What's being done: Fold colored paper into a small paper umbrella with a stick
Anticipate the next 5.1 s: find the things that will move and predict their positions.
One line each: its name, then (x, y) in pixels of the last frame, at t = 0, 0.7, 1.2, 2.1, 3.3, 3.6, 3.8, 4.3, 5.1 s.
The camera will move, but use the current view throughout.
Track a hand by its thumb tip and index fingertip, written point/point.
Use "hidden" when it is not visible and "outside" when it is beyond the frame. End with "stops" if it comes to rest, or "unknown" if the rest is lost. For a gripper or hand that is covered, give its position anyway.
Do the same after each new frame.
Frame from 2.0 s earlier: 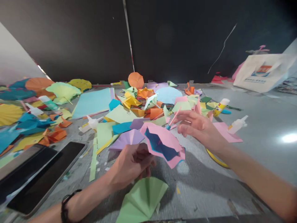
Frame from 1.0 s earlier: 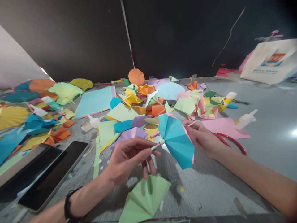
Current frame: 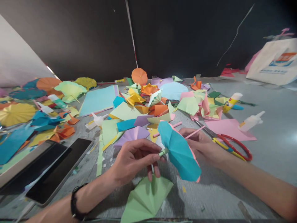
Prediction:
blue and pink paper umbrella: (180, 152) (174, 162) (172, 165) (171, 169) (173, 169) (174, 170) (173, 172) (177, 173) (178, 165)
left hand: (162, 157)/(160, 153) (165, 162)/(161, 158) (166, 162)/(163, 161) (165, 166)/(162, 163) (157, 160)/(163, 160) (152, 161)/(164, 161) (149, 160)/(169, 167) (140, 147)/(165, 169) (128, 147)/(160, 146)
right hand: (181, 140)/(178, 142) (174, 153)/(172, 152) (172, 155)/(170, 154) (170, 159)/(169, 156) (171, 156)/(170, 155) (171, 155)/(169, 156) (171, 157)/(171, 158) (176, 157)/(172, 156) (177, 153)/(171, 152)

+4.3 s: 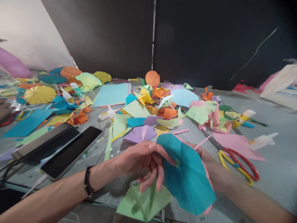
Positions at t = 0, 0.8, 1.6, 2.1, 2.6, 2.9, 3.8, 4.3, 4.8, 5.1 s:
blue and pink paper umbrella: (187, 173) (189, 166) (187, 169) (186, 169) (187, 160) (186, 157) (178, 152) (172, 152) stops
left hand: (156, 143)/(175, 168) (147, 140)/(173, 146) (151, 146)/(180, 147) (150, 143)/(171, 147) (145, 136)/(164, 142) (142, 133)/(162, 139) (144, 125)/(161, 134) (144, 122)/(158, 130) (144, 122)/(157, 129) (143, 121)/(156, 128)
right hand: (186, 159)/(181, 158) (187, 156)/(180, 154) (186, 158)/(182, 157) (187, 156)/(180, 155) (190, 148)/(185, 148) (194, 144)/(185, 140) (193, 144)/(189, 144) (184, 154)/(184, 148) (188, 151)/(188, 150) (185, 152)/(186, 146)

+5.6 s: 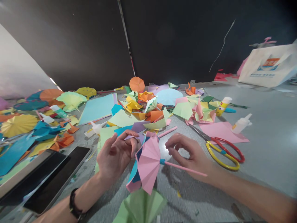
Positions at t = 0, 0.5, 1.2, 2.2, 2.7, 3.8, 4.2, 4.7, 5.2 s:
blue and pink paper umbrella: (147, 164) (149, 166) (149, 165) (155, 158) (161, 139) (159, 131) (169, 119) (162, 127) (159, 130)
green pleated paper canopy: (140, 206) (140, 206) (140, 206) (140, 206) (140, 206) (148, 197) (143, 182) stops
left hand: (119, 132)/(134, 136) (119, 135)/(138, 141) (118, 139)/(140, 143) (136, 150)/(136, 138) (139, 140)/(138, 140) outside/(160, 186) (158, 177)/(168, 160) (166, 163)/(178, 142) unknown
right hand: (169, 148)/(167, 148) (167, 163)/(179, 182) (165, 171)/(178, 179) (165, 162)/(173, 169) (165, 149)/(170, 157) (165, 142)/(168, 150) (174, 132)/(170, 144) (168, 145)/(169, 158) (190, 128)/(186, 139)

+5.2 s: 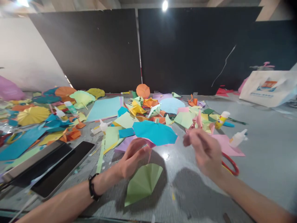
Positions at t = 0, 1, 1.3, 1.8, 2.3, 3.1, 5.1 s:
blue and pink paper umbrella: (161, 132) (158, 137) (159, 136) (159, 136) (161, 136) (160, 134) (164, 145)
right hand: (189, 134)/(184, 143) (156, 131)/(159, 132) (158, 129)/(161, 132) (158, 127)/(162, 132) (162, 126)/(165, 129) (163, 124)/(169, 129) (175, 133)/(176, 133)

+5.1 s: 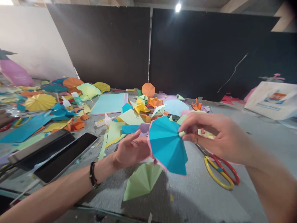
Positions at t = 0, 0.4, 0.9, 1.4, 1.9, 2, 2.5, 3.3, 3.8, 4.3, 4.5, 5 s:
blue and pink paper umbrella: (168, 146) (193, 119) (191, 98) (182, 108) stops
green pleated paper canopy: (143, 180) (143, 180) (143, 180) (143, 180) (143, 180) (140, 181) (159, 159) (163, 155) stops
left hand: (142, 128)/(153, 155) (154, 140)/(156, 155) (160, 143)/(158, 147) (160, 141)/(158, 147) (157, 137)/(159, 144) (156, 138)/(159, 144) (159, 148)/(162, 151) (163, 162)/(168, 161) (165, 170)/(169, 167) (164, 163)/(168, 168) (166, 163)/(167, 169) (163, 157)/(161, 168)
right hand: (183, 135)/(184, 135) (198, 110)/(200, 110) (190, 91)/(193, 92) (188, 91)/(190, 90) (160, 191)/(153, 174) (149, 221)/(139, 199) (171, 179)/(164, 172) (175, 164)/(172, 164) (175, 169)/(172, 167) stops

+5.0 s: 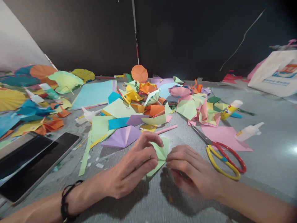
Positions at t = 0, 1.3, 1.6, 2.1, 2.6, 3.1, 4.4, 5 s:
green pleated paper canopy: (158, 154) (154, 163) (156, 157) (155, 158) (156, 159) (156, 158) stops
left hand: (155, 160)/(153, 172) (165, 194)/(168, 174) (162, 178)/(163, 181) (167, 195)/(159, 185) (168, 206)/(148, 191) (171, 209)/(157, 192) (169, 193)/(155, 184) (169, 197)/(158, 184)
right hand: (175, 169)/(166, 169) (175, 168)/(167, 169) (174, 169)/(167, 169) (174, 174)/(167, 176) (169, 192)/(162, 193) (171, 182)/(170, 184) (175, 164)/(169, 174) (174, 166)/(168, 175)

